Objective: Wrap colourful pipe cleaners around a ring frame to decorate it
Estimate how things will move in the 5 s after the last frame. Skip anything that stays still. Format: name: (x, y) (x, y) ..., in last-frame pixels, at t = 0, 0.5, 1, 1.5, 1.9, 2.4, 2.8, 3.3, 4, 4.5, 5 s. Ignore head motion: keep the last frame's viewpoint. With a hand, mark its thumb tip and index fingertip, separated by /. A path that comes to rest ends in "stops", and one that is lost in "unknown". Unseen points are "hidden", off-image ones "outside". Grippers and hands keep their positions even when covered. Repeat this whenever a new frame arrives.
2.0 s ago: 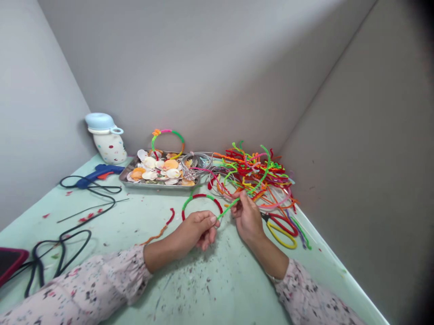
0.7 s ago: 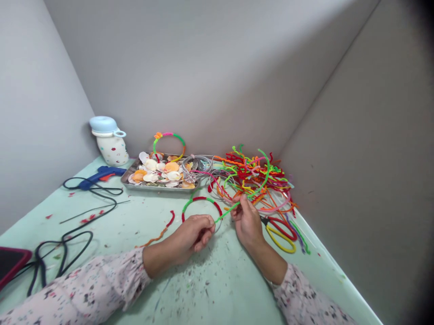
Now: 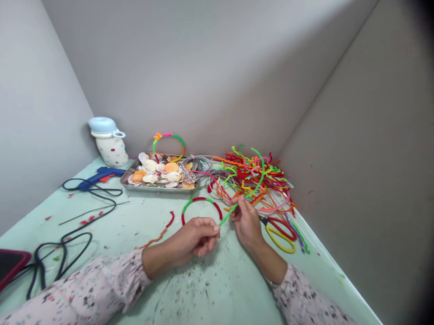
long green pipe cleaner: (254, 191) (244, 193) (213, 231) (210, 229) (209, 232) (217, 224) (209, 215) (180, 239) (182, 246) (184, 244) (192, 237)
scissors with red and yellow handles: (271, 227) (271, 227) (271, 227) (271, 227) (271, 227) (271, 227) (271, 227) (268, 222) (268, 224) (266, 235) (249, 230)
left hand: (222, 228)/(216, 237) (219, 218)/(223, 231) (201, 188)/(203, 189) (194, 185)/(193, 190) (186, 178)/(183, 183) (174, 169)/(179, 171) (169, 170)/(174, 168) (203, 186)/(204, 189) (217, 217)/(218, 210) (218, 216)/(214, 212) (221, 217)/(215, 215)
right hand: (242, 195)/(234, 202) (238, 197)/(234, 209) (210, 228)/(217, 252) (209, 235)/(219, 256) (212, 244)/(225, 266) (224, 243)/(233, 256) (228, 244)/(235, 254) (265, 223)/(260, 212) (276, 232)/(264, 218) (267, 238)/(259, 233) (243, 242)/(237, 219)

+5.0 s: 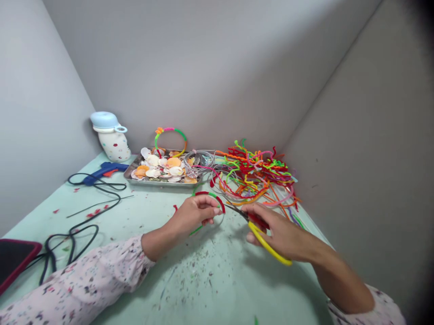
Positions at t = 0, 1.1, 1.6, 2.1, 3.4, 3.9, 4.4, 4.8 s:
long green pipe cleaner: (195, 230) hidden hidden (193, 238) (272, 193) (256, 190) (235, 199) (240, 205)
scissors with red and yellow handles: (252, 223) (241, 229) (241, 228) (254, 214) (273, 200) (264, 201) (283, 217) (270, 211)
left hand: (224, 211)/(218, 209) (224, 219)/(223, 217) (225, 219)/(222, 218) (222, 188)/(220, 187) (230, 192)/(231, 187) (231, 178)/(235, 177) (227, 172)/(233, 168) (237, 194)/(246, 195)
right hand: (245, 235)/(239, 212) (231, 241)/(232, 220) (228, 238)/(232, 225) (241, 218)/(244, 202) (263, 191)/(267, 190) (256, 191)/(251, 198) (270, 226)/(268, 213) (250, 220)/(254, 200)

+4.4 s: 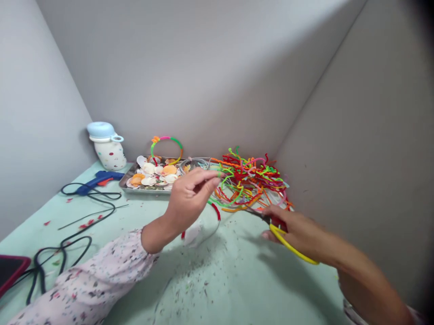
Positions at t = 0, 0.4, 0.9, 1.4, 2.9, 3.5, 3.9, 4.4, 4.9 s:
long green pipe cleaner: (227, 207) (233, 212) (227, 215) (236, 208) (252, 213) (255, 201) (260, 206) stops
scissors with red and yellow handles: (273, 223) (259, 218) (254, 219) (267, 217) (263, 215) stops
left hand: (219, 181)/(225, 178) (230, 201)/(238, 203) (226, 205)/(239, 205) (217, 180)/(218, 181) (217, 207)/(218, 217) (219, 213)/(218, 219) (221, 219)/(221, 223) (219, 214)/(215, 223) (211, 206)/(211, 215)
right hand: (262, 232)/(260, 219) (243, 226)/(247, 207) (241, 228)/(244, 208) (265, 225)/(260, 213) (219, 216)/(220, 211) (225, 210)/(225, 212) (228, 209)/(228, 212) (227, 209)/(226, 213) (234, 204)/(233, 206)

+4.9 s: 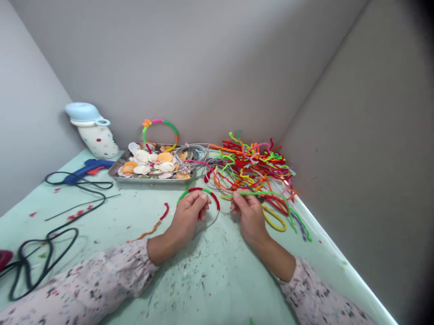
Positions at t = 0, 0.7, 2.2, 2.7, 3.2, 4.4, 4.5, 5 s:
long green pipe cleaner: (268, 194) (293, 188) (255, 173) (253, 175) (255, 179) (269, 219) (271, 217) (275, 215)
ring frame with red and green wrapping: (199, 189) (199, 189) (206, 165) stops
left hand: (209, 195)/(209, 205) (240, 276)/(234, 270) (212, 204)/(218, 201) (208, 198)/(212, 197) (204, 197)/(207, 197) (208, 201)/(210, 200) (209, 200)/(209, 198) (210, 200)/(214, 198)
right hand: (235, 193)/(233, 195) (220, 195)/(222, 199) (234, 190)/(229, 192) (234, 195)/(225, 196) (220, 203)/(217, 199) (223, 202)/(215, 202) stops

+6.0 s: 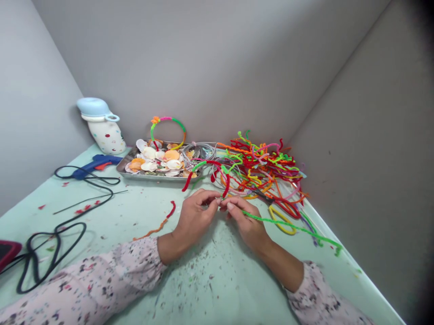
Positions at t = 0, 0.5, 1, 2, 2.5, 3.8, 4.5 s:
long green pipe cleaner: (288, 225) (296, 233) (284, 233) (290, 211) (276, 205) (275, 215) (288, 226)
left hand: (217, 201)/(223, 198) (218, 203)/(225, 202) (220, 203)/(225, 200) (221, 205)/(228, 202) (221, 205)/(226, 204) (216, 204)/(218, 206) (218, 206)/(220, 209)
right hand: (229, 205)/(220, 204) (230, 206)/(222, 206) (228, 204)/(227, 202) (228, 201)/(230, 201) (228, 201)/(231, 202) (225, 206)/(226, 205) (229, 211)/(224, 208)

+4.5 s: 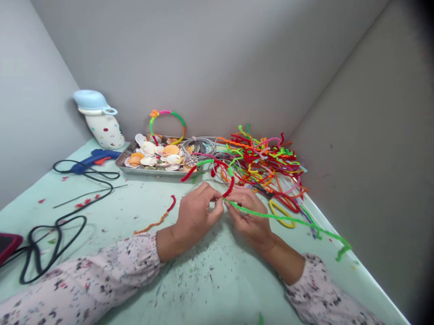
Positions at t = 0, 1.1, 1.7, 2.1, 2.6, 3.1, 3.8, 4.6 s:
long green pipe cleaner: (288, 218) (265, 166) (241, 171) (261, 168) (248, 168) (236, 173) (235, 174) (234, 178)
ring frame with red and green wrapping: (217, 161) (211, 173) (212, 171) (212, 169) stops

